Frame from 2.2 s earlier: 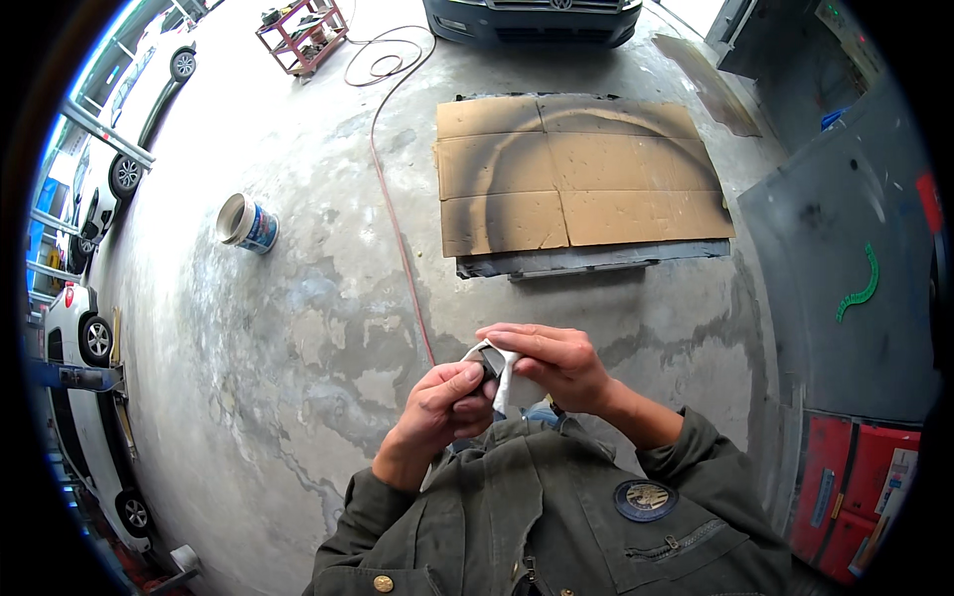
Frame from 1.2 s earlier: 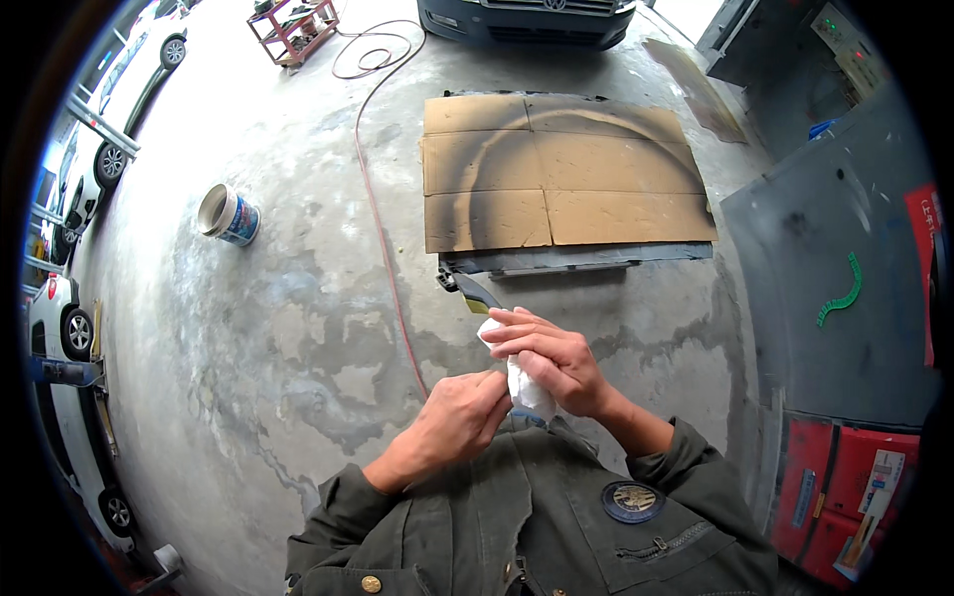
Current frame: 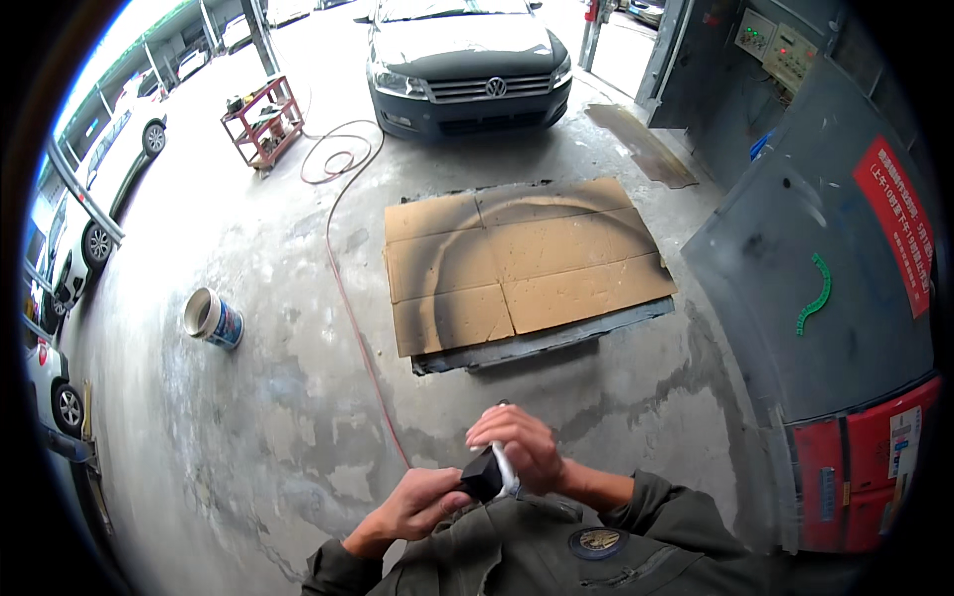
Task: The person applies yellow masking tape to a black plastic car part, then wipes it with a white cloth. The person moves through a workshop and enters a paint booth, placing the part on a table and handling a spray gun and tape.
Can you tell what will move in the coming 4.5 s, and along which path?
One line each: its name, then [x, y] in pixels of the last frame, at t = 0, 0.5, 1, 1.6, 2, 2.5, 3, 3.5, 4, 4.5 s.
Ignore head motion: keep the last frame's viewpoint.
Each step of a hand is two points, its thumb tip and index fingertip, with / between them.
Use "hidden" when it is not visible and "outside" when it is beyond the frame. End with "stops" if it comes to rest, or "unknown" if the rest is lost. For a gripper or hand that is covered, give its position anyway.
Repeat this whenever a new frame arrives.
black plastic car door handle: [483, 468] [431, 427] [417, 434] [398, 442] [378, 440] [411, 476] [426, 466] [442, 462] [419, 410] [422, 409]
white cloth: [504, 468] [476, 420] [417, 472] [447, 443] [458, 449] [472, 444] [449, 451] [460, 446] [484, 425] [496, 434]
left hand: [470, 502]/[467, 499] [382, 457]/[409, 475] [409, 461]/[432, 455] [313, 470]/[342, 486] [280, 474]/[294, 491] [321, 513]/[354, 517] [424, 464]/[451, 482] [444, 454]/[470, 467] [356, 430]/[384, 434] [334, 428]/[354, 424]
right hand: [507, 448]/[482, 442] [488, 426]/[472, 397] [428, 454]/[408, 427] [460, 449]/[448, 423] [470, 442]/[456, 429] [472, 438]/[463, 432] [458, 435]/[438, 432] [460, 428]/[442, 432] [481, 419]/[460, 404] [496, 427]/[480, 419]

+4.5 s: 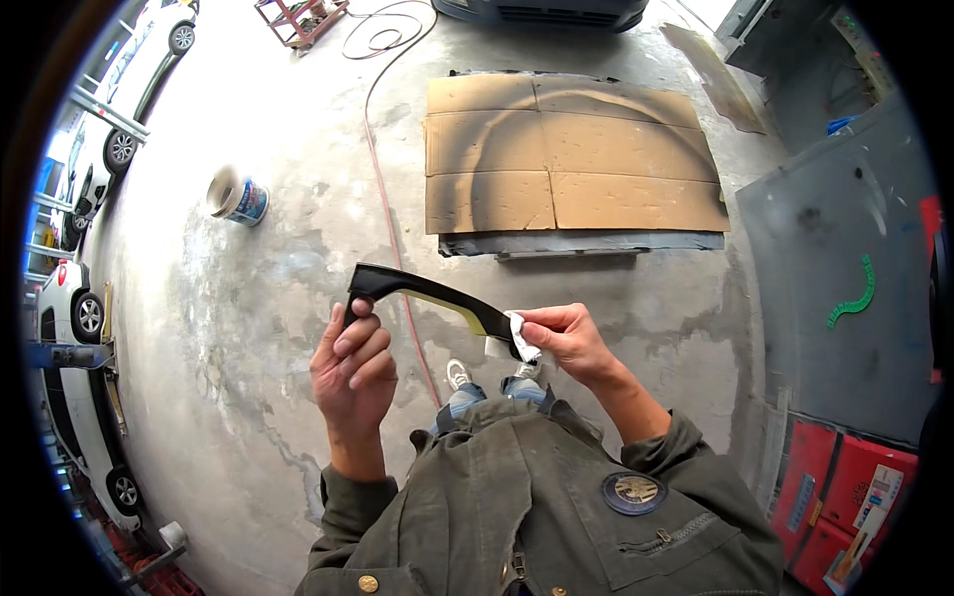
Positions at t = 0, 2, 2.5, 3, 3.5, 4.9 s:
black plastic car door handle: [438, 295] [500, 166] stops
white cloth: [522, 337] [625, 321] [612, 313] [611, 337] [620, 458] [661, 441]
left hand: [333, 308]/[355, 305] [464, 201]/[464, 194] [464, 203]/[462, 189] [436, 234]/[430, 220] [506, 333]/[504, 318] [482, 286]/[473, 277]
right hand: [524, 329]/[507, 316] [636, 310]/[637, 314] [619, 303]/[620, 306] [622, 326]/[614, 327] [632, 452]/[629, 445] [673, 437]/[670, 432]

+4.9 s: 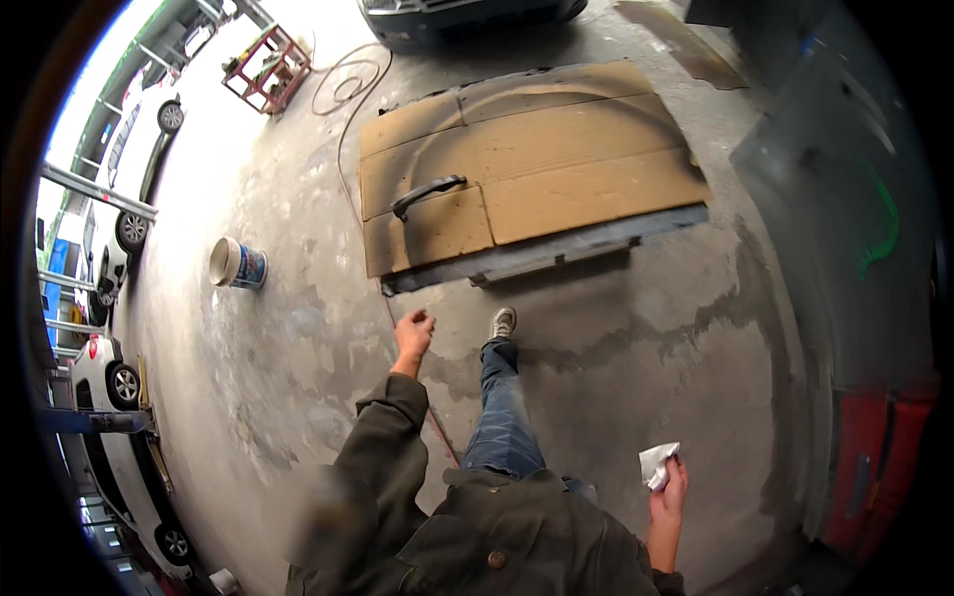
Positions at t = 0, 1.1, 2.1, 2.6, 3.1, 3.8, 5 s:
white cloth: [657, 465] [425, 201] [520, 195] [669, 388] [678, 565] hidden outside
left hand: [435, 320]/[428, 312] [403, 243]/[404, 237] [404, 250]/[396, 233] [416, 333]/[402, 314] [595, 431]/[601, 405] [736, 512]/[737, 506] outside
right hand: [671, 458]/[668, 452] [427, 204]/[427, 200] [538, 192]/[523, 188] [676, 388]/[671, 382] [696, 563]/[692, 556] outside outside

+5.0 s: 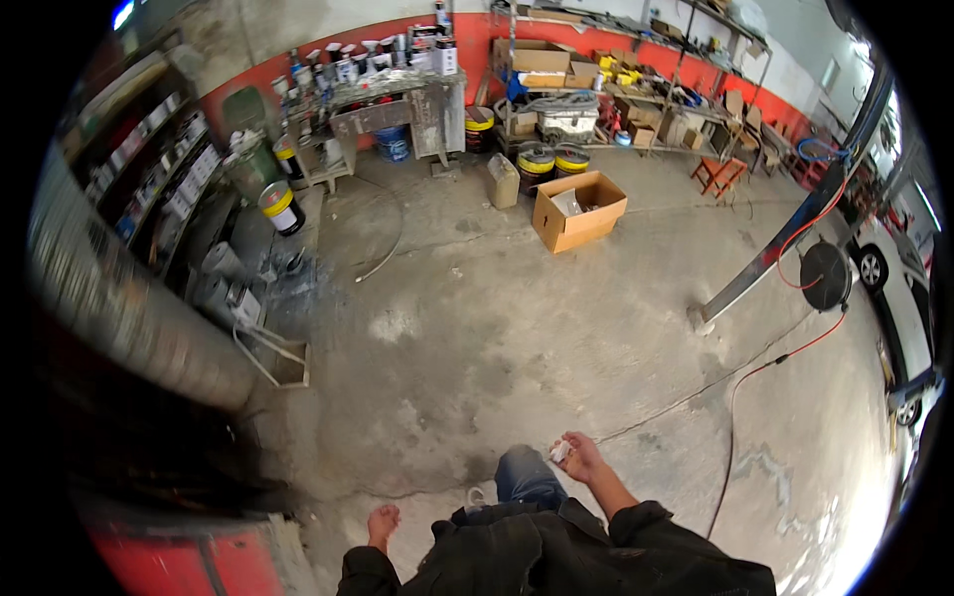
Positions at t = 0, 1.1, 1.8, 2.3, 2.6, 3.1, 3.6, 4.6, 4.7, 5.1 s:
blue spray gun with gray cup: hidden [327, 90] [327, 90] [333, 97] [335, 95] [324, 93] [286, 121] [382, 575] outside outside
left hand: [390, 508]/[394, 508] [338, 246]/[340, 250] [434, 220]/[437, 224] [433, 171]/[434, 178] [441, 177]/[445, 183] [439, 187]/[441, 191] [465, 258]/[466, 264] [487, 339]/[486, 337] [501, 379]/[499, 376] outside
right hand: [567, 433]/[564, 438] [440, 134]/[439, 137] [331, 93]/[331, 102] [331, 99]/[339, 104] [335, 96]/[337, 103] [324, 102]/[327, 108] [303, 144]/[303, 144] [396, 536]/[390, 534] [414, 571]/[409, 568] outside

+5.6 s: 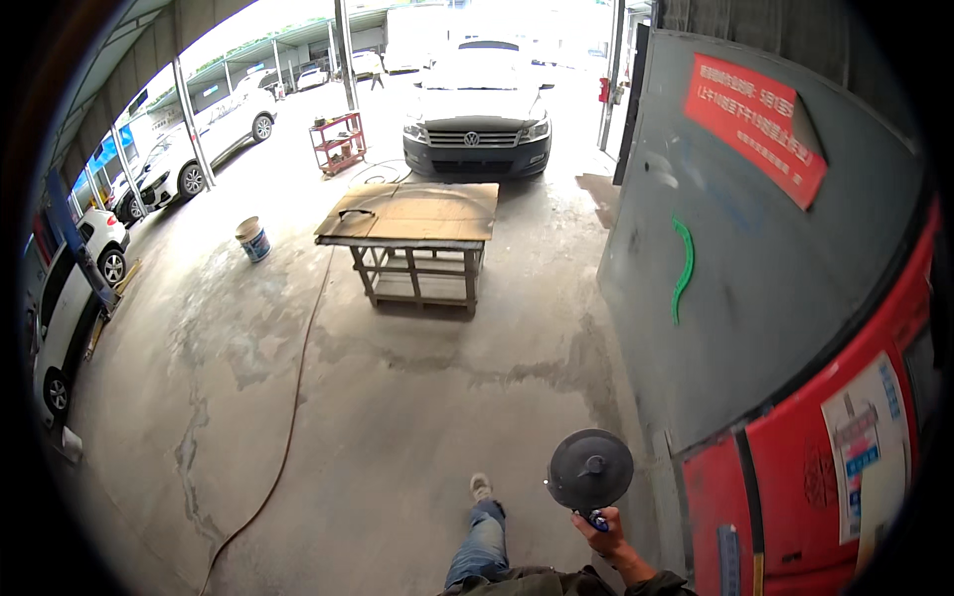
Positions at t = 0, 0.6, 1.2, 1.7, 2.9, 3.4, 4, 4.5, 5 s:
blue spray gun with gray cup: [589, 483] [608, 301] [581, 181] [573, 154] [590, 119] [642, 135] [685, 136] [706, 123] [707, 125]
gray metal paint booth door: [632, 107] [632, 107] [632, 107] [632, 107] [667, 111] [686, 149] [636, 126] [654, 109] [653, 109]
left hand: outside [465, 226]/[464, 227] [538, 206]/[536, 207] [561, 157]/[562, 152] [588, 120]/[587, 120] [638, 133]/[640, 134] [686, 135]/[688, 137] [702, 122]/[705, 123] [707, 124]/[709, 125]
right hand: [575, 519]/[579, 519] [594, 326]/[602, 323] [572, 190]/[574, 191] [555, 157]/[556, 153] [631, 129]/[641, 131] [636, 133]/[637, 134] [640, 130]/[638, 131] [681, 133]/[678, 134] [669, 127]/[668, 129]

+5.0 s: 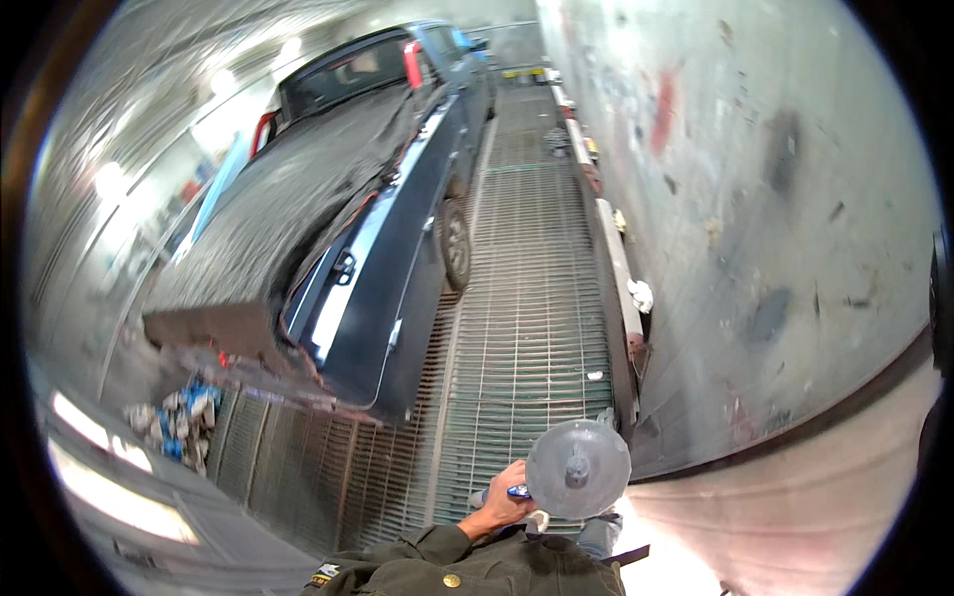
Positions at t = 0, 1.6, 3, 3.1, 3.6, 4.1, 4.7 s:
blue spray gun with gray cup: [566, 472] [589, 580] outside outside [445, 523] [246, 441] [204, 430]
gray metal paint booth door: [790, 484] [820, 521] [852, 503] [852, 503] [852, 503] hidden hidden
left hand: [542, 497]/[546, 482] [604, 574]/[614, 572] outside [595, 593]/[600, 591] [403, 551]/[394, 545] [266, 485]/[244, 471] [228, 516]/[220, 517]
right hand: [712, 486]/[707, 492] outside outside outside [460, 561]/[462, 540] [249, 486]/[248, 478] [210, 450]/[212, 450]

